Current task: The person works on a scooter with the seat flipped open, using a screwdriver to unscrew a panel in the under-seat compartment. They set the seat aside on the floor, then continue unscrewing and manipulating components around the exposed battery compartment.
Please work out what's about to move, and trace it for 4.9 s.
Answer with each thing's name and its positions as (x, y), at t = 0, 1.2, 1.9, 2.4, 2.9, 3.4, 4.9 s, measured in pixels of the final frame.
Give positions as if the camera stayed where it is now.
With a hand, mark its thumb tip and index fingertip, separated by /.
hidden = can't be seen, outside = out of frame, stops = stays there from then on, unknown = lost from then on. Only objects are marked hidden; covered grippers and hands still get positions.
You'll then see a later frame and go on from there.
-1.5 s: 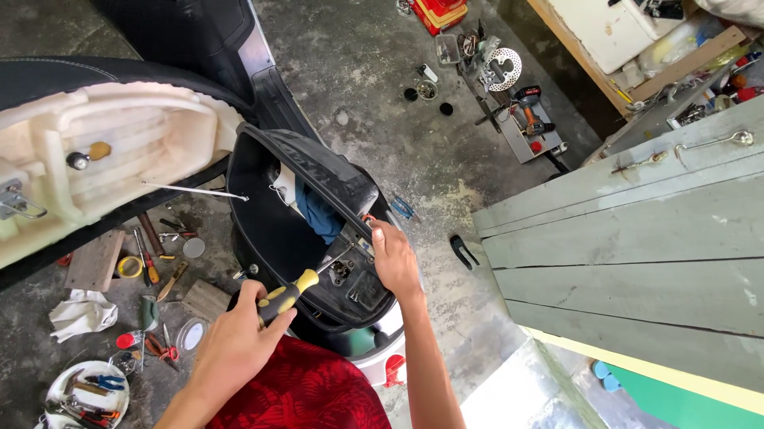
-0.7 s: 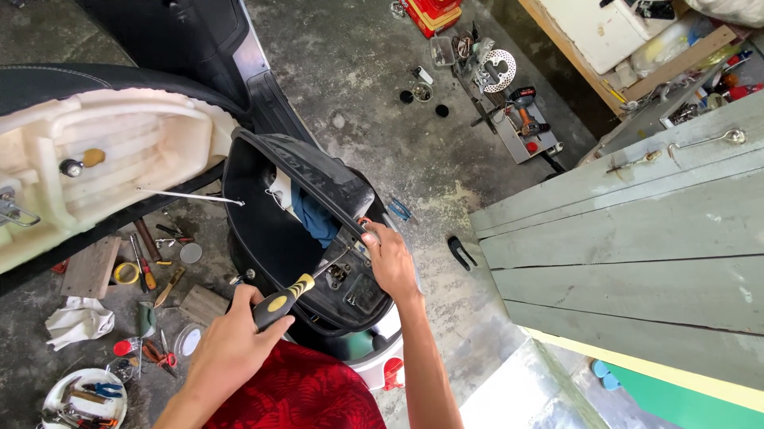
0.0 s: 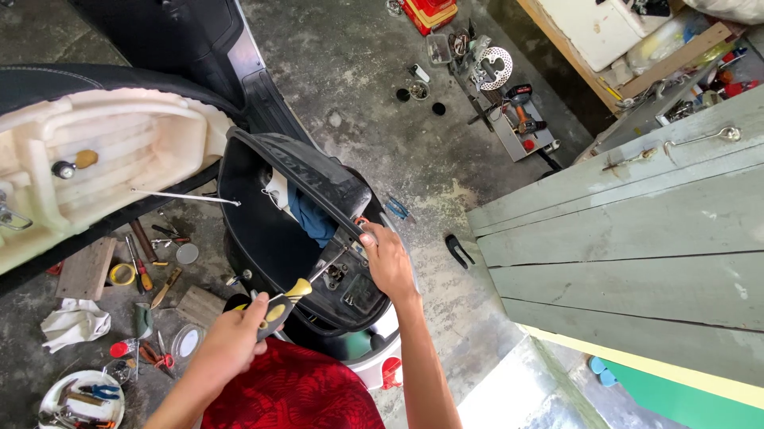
yellow and black screwdriver: (301, 288) (327, 313) (329, 309) (325, 306) (326, 304) (325, 310) (328, 314)
left hand: (263, 297)/(266, 327) (311, 337)/(303, 344) (325, 352)/(297, 325) (312, 330)/(299, 341) (314, 327)/(309, 334) (316, 349)/(300, 327) (308, 334)/(309, 337)

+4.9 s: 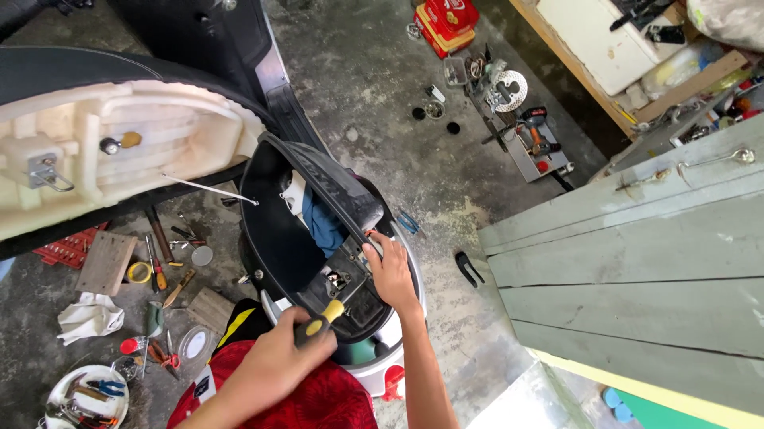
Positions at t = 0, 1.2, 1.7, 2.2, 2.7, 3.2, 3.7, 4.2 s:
yellow and black screwdriver: (333, 310) (331, 300) (332, 296) (328, 295) (329, 297) (332, 299) (331, 295) (331, 285)
left hand: (313, 328)/(313, 332) (287, 308)/(325, 329) (300, 341)/(301, 303) (312, 333)/(285, 312) (315, 335)/(289, 301) (315, 344)/(295, 304) (310, 331)/(297, 295) (321, 319)/(293, 290)
right hand: (367, 247)/(372, 232) (350, 291)/(370, 226) (353, 284)/(371, 224) (353, 283)/(372, 226) (356, 282)/(371, 227) (353, 283)/(371, 228) (355, 284)/(370, 228) (369, 247)/(370, 229)

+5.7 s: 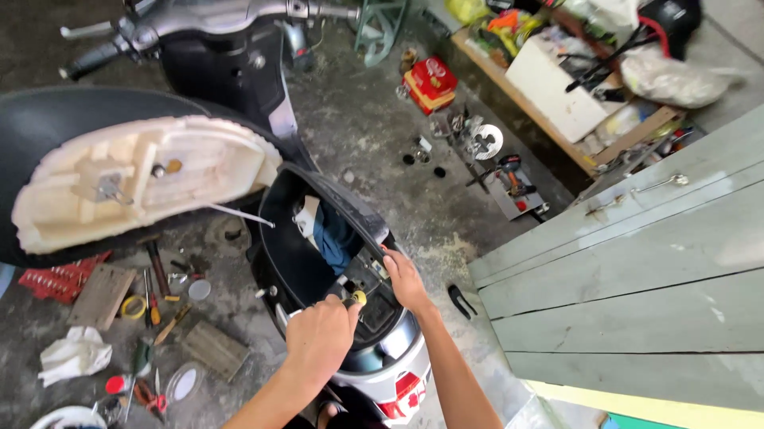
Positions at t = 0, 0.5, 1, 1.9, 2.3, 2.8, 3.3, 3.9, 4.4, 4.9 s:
yellow and black screwdriver: (357, 299) (348, 300) (348, 298) (350, 290) (351, 291) (351, 292) (351, 292) (340, 299) (346, 296) (348, 294)
black under-seat storage bin: (331, 250) (326, 255) (325, 250) (324, 248) (320, 253) (313, 246) (321, 247) stops
left hand: (358, 311)/(335, 314) (345, 319)/(328, 310) (345, 301)/(325, 307) (346, 307)/(328, 293) (348, 310)/(342, 282) (347, 316)/(339, 285) (355, 307)/(339, 299) (334, 321)/(328, 306) (327, 308)/(329, 304) (332, 301)/(333, 301)
right hand: (387, 259)/(384, 249) (381, 263)/(380, 254) (384, 262)/(381, 254) (382, 263)/(381, 251) (378, 266)/(378, 254) (372, 261)/(368, 249) (379, 258)/(376, 248) stops

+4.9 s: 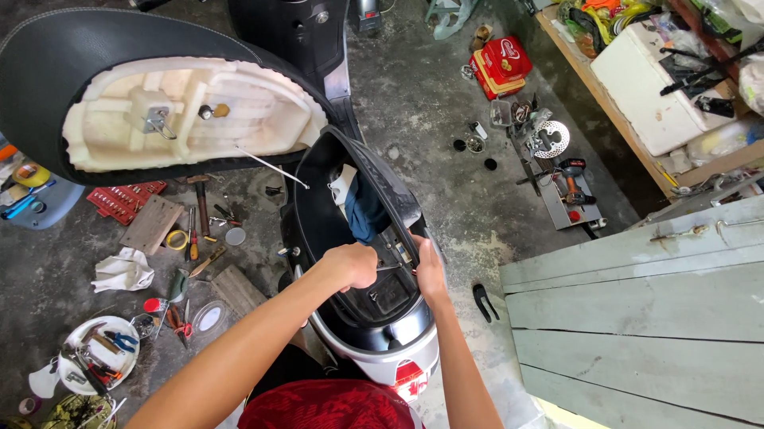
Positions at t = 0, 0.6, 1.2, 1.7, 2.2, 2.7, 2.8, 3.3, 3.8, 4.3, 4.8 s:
yellow and black screwdriver: (377, 269) (384, 271) (376, 265) (378, 287) (378, 292) (366, 291) (364, 292) (361, 295) (361, 294) (352, 294) (350, 277)
black under-seat storage bin: (357, 223) (358, 223) (358, 221) (361, 236) (358, 238) stops
left hand: (360, 273)/(360, 274) (369, 282)/(367, 278) (360, 272)/(366, 262) (364, 294)/(371, 284) (364, 299)/(363, 295) (351, 297)/(354, 297) (349, 299)/(349, 298) (348, 300)/(345, 296) (357, 300)/(345, 296) (353, 297)/(335, 293) (351, 279)/(335, 279)
right hand: (427, 238)/(411, 235) (411, 230)/(409, 249) (407, 213)/(409, 227) (408, 245)/(404, 246) (405, 249)/(408, 243) (402, 250)/(406, 244) stops

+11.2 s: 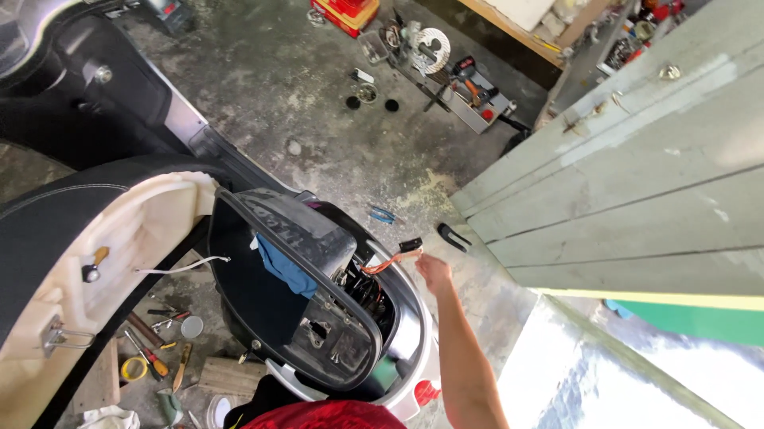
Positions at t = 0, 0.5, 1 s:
black scooter seat with white underside: (84, 280) (84, 280) (166, 335)
small black module with orange wires: (409, 247) (402, 233) (402, 233)
right hand: (424, 254)/(420, 253) (389, 298)/(390, 280) (375, 318)/(384, 297)

